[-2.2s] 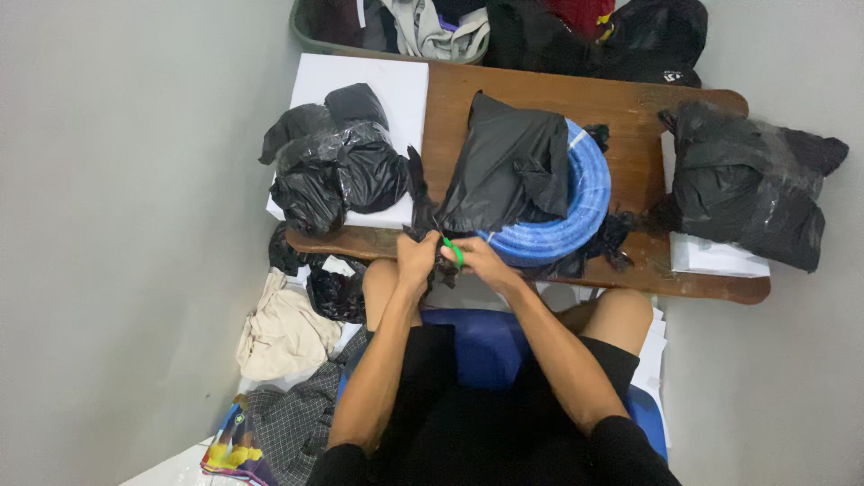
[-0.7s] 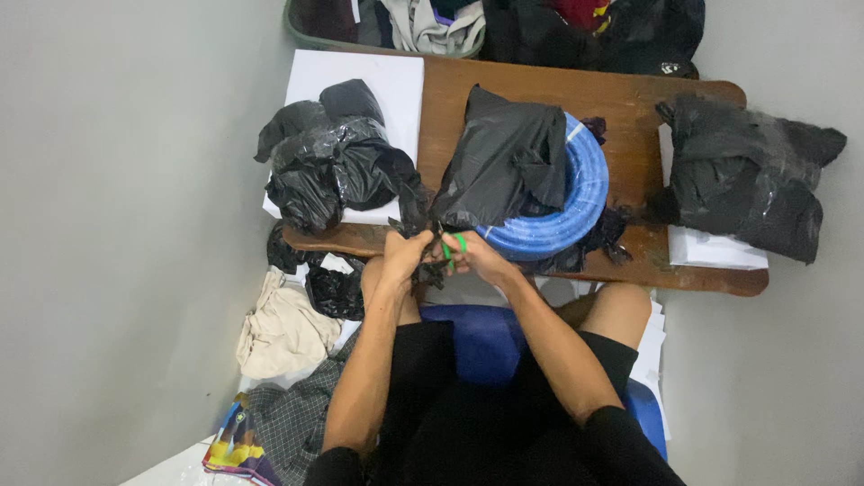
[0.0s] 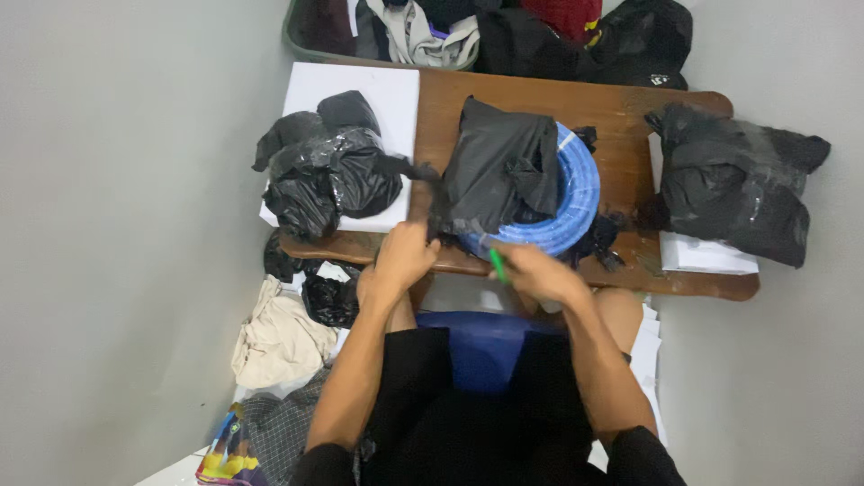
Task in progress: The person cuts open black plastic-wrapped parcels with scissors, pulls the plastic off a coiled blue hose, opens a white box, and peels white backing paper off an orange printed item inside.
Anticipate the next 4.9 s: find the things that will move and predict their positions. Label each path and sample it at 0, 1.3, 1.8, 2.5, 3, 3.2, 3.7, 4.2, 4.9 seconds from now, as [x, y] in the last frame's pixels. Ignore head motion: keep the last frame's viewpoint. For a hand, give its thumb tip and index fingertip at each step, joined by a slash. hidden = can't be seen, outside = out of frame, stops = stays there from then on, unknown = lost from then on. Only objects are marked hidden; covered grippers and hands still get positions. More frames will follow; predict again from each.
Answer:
green-handled scissors: [495, 262] [482, 218] stops
long black plastic strip: [429, 196] [471, 240] [503, 220] [522, 249] [504, 306] [493, 322] [476, 324] [480, 324] [566, 271]
left hand: [435, 241]/[421, 240] [442, 233]/[461, 213] [478, 207]/[491, 193] [508, 250]/[512, 241] [495, 308]/[494, 304] [482, 321]/[481, 320] [467, 325]/[461, 329] [484, 319]/[485, 324] [565, 284]/[565, 256]
right hand: [491, 276]/[485, 249] [476, 240]/[482, 213] [498, 245]/[508, 218] [515, 254]/[518, 250] [503, 318]/[501, 302] [499, 304]/[503, 301] [471, 329]/[472, 326] [477, 324]/[482, 327] [574, 282]/[570, 267]

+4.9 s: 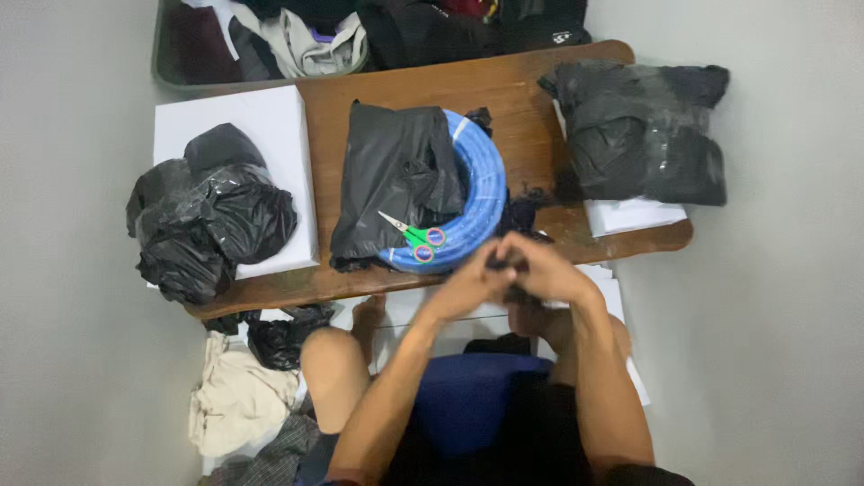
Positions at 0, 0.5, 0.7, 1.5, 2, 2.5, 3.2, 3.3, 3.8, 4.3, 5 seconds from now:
green-handled scissors: [414, 236] [414, 236] [414, 236] [414, 236] [405, 242] [431, 234] [459, 221] [458, 224] [467, 219] [470, 217] [464, 210]
black plastic hose wrapping: [391, 175] [391, 175] [391, 175] [391, 175] [391, 175] [391, 175] [400, 180] [396, 177] [395, 171] [382, 168] [387, 217]
long black plastic strip: [505, 267] [529, 210] [521, 206] hidden hidden hidden hidden hidden hidden hidden hidden
left hand: [507, 281]/[503, 251] [507, 237]/[509, 209] [497, 233]/[501, 203] [495, 242]/[495, 226] [434, 280]/[424, 290] [416, 240]/[404, 202] [418, 216]/[413, 208] [414, 208]/[408, 199] [376, 190]/[376, 188] [334, 202]/[332, 196] [433, 275]/[426, 266]
right hand: [513, 278]/[507, 263] [537, 217]/[547, 186] [520, 225]/[524, 204] [449, 191]/[448, 181] [422, 255]/[419, 241] [435, 248]/[443, 232] [459, 241]/[456, 205] [457, 243]/[458, 209] [461, 231]/[462, 216] [462, 227]/[467, 210] [451, 217]/[469, 204]

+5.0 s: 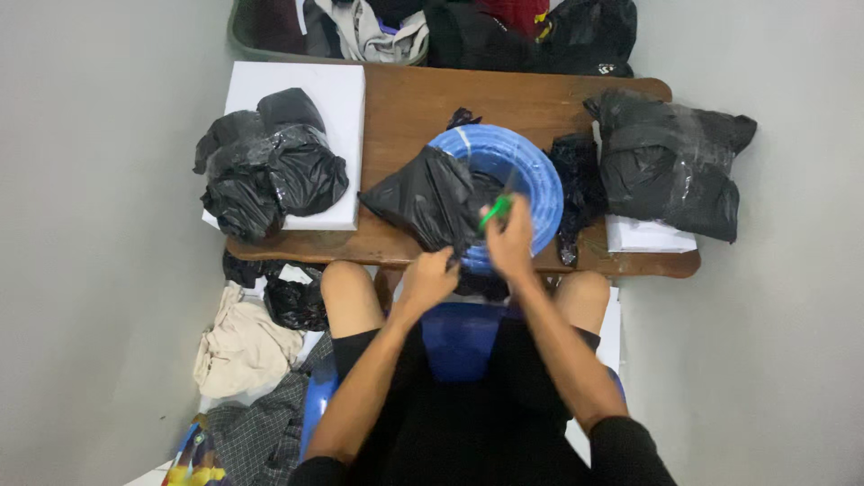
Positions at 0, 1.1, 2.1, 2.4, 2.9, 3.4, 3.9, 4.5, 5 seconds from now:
green-handled scissors: [498, 207] [510, 200] [450, 289] [457, 295] [453, 291] [452, 265] [441, 282] [449, 262] [472, 272]
black plastic hose wrapping: [425, 200] [413, 226] [399, 217] [395, 220] [398, 212] [398, 223] [391, 220] [400, 245] [424, 242]
left hand: [457, 262]/[451, 253] [422, 254]/[369, 218] [423, 257]/[414, 249] [423, 245]/[414, 234] [424, 252]/[404, 250] [432, 261]/[429, 257] [396, 235]/[396, 240] [406, 262]/[408, 274] [403, 249]/[417, 211]
right hand: [486, 211]/[504, 202] [507, 206]/[512, 187] [461, 278]/[442, 300] [471, 284]/[450, 310] [460, 277]/[445, 302] [448, 260]/[440, 275] [442, 271]/[435, 291] [445, 264]/[438, 272] [470, 280]/[461, 284]

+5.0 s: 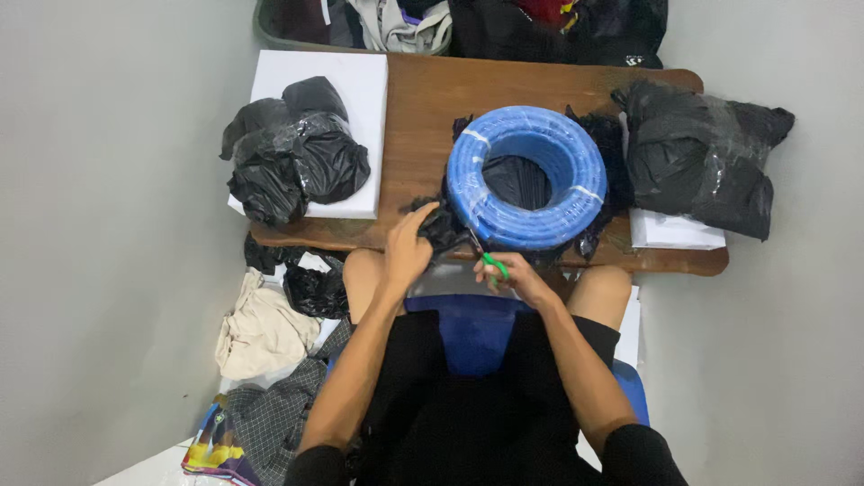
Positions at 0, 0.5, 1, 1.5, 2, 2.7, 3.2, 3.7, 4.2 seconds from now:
green-handled scissors: [490, 259] [485, 277] [466, 250] [465, 273] [450, 242] [454, 243] [456, 258] [448, 240] [438, 233]
black plastic hose wrapping: [443, 227] [464, 225] [454, 220] [445, 214] [445, 201] [444, 194] [444, 192] [508, 243] [508, 243]
left hand: [421, 234]/[436, 196] [433, 240]/[432, 229] [436, 248]/[441, 244] [417, 219]/[423, 217] [416, 233]/[390, 210] [419, 227]/[416, 220] [433, 238]/[420, 220] [420, 234]/[428, 224] [412, 246]/[424, 233]
right hand: [487, 267]/[477, 271] [484, 272]/[472, 290] [458, 245]/[453, 258] [466, 269]/[456, 285] [450, 236]/[439, 252] [452, 247]/[443, 255] [453, 254]/[447, 269] [447, 235]/[440, 252] [432, 236]/[434, 246]

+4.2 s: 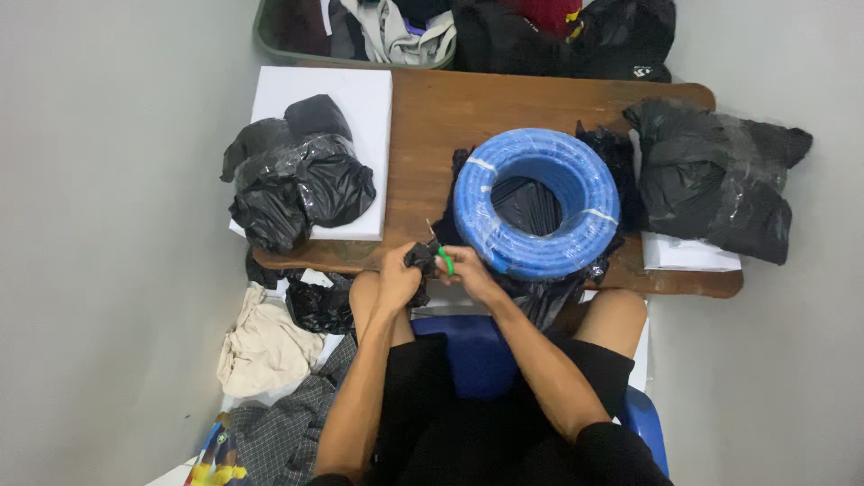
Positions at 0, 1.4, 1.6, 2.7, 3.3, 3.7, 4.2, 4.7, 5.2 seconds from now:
green-handled scissors: [443, 254] [586, 254] [579, 245] hidden hidden [559, 250] stops
coiled blue hose: [536, 203] [495, 201] [495, 198] [495, 201] [485, 197] [485, 198] [490, 187] [477, 190] [472, 180]
black plastic hose wrapping: [533, 290] [533, 290] [533, 290] [533, 290] [533, 290] [533, 290] [498, 308] [519, 288] [538, 310]
small black plastic offcut: [421, 259] [422, 212] [419, 212] [542, 233] hidden hidden hidden hidden hidden
left hand: [416, 268]/[429, 255] [473, 267]/[459, 217] [463, 257]/[446, 205] [514, 261]/[529, 246] [446, 230]/[425, 218] [480, 232]/[414, 239] [471, 219]/[458, 228] [450, 213]/[439, 220] [435, 212]/[438, 217]
right hand: [437, 257]/[439, 267] [587, 265]/[591, 255] [580, 252]/[583, 251] [541, 229]/[546, 215] [555, 224]/[530, 241] [519, 250]/[521, 246] [483, 297]/[472, 280] [528, 251]/[528, 252] [506, 261]/[507, 264]

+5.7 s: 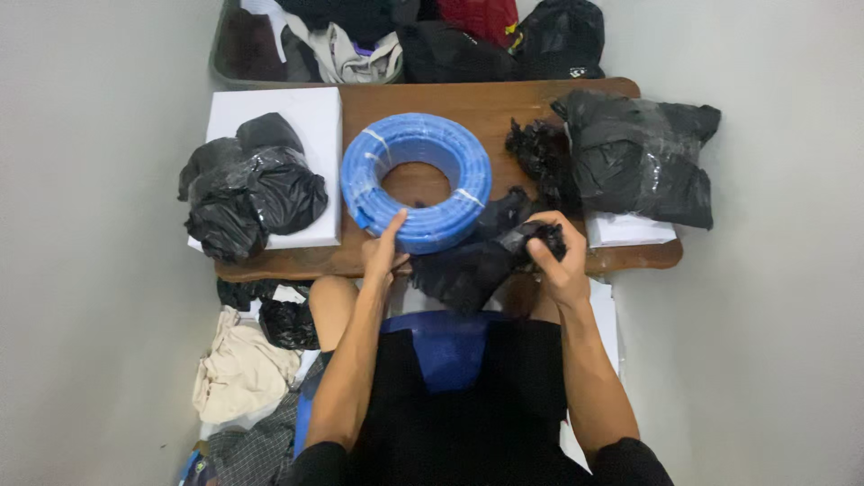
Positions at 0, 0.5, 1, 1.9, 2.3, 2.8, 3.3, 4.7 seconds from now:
black plastic hose wrapping: [483, 259] [459, 249] [465, 281] [521, 222] [508, 199] [520, 165] [510, 170] [469, 137]
bunch of black plastic scraps: [544, 159] [544, 159] [544, 159] [544, 159] [547, 154] [509, 153] [507, 159] [476, 170]
small crumpled black plastic scrap: hidden hidden hidden hidden hidden [542, 129] [542, 129] [515, 146]
left hand: [401, 217]/[402, 232] [470, 278]/[469, 215] [471, 260]/[466, 254] [508, 240]/[500, 209] [490, 208]/[490, 197] [501, 211]/[492, 192] [491, 214]/[485, 193] [472, 214]/[458, 200]
right hand: [528, 244]/[528, 232] [471, 265]/[476, 250] [483, 304]/[494, 290] [510, 241]/[525, 217] [541, 231]/[544, 210] [520, 235]/[521, 224] [523, 211]/[526, 189] [510, 174]/[511, 158]

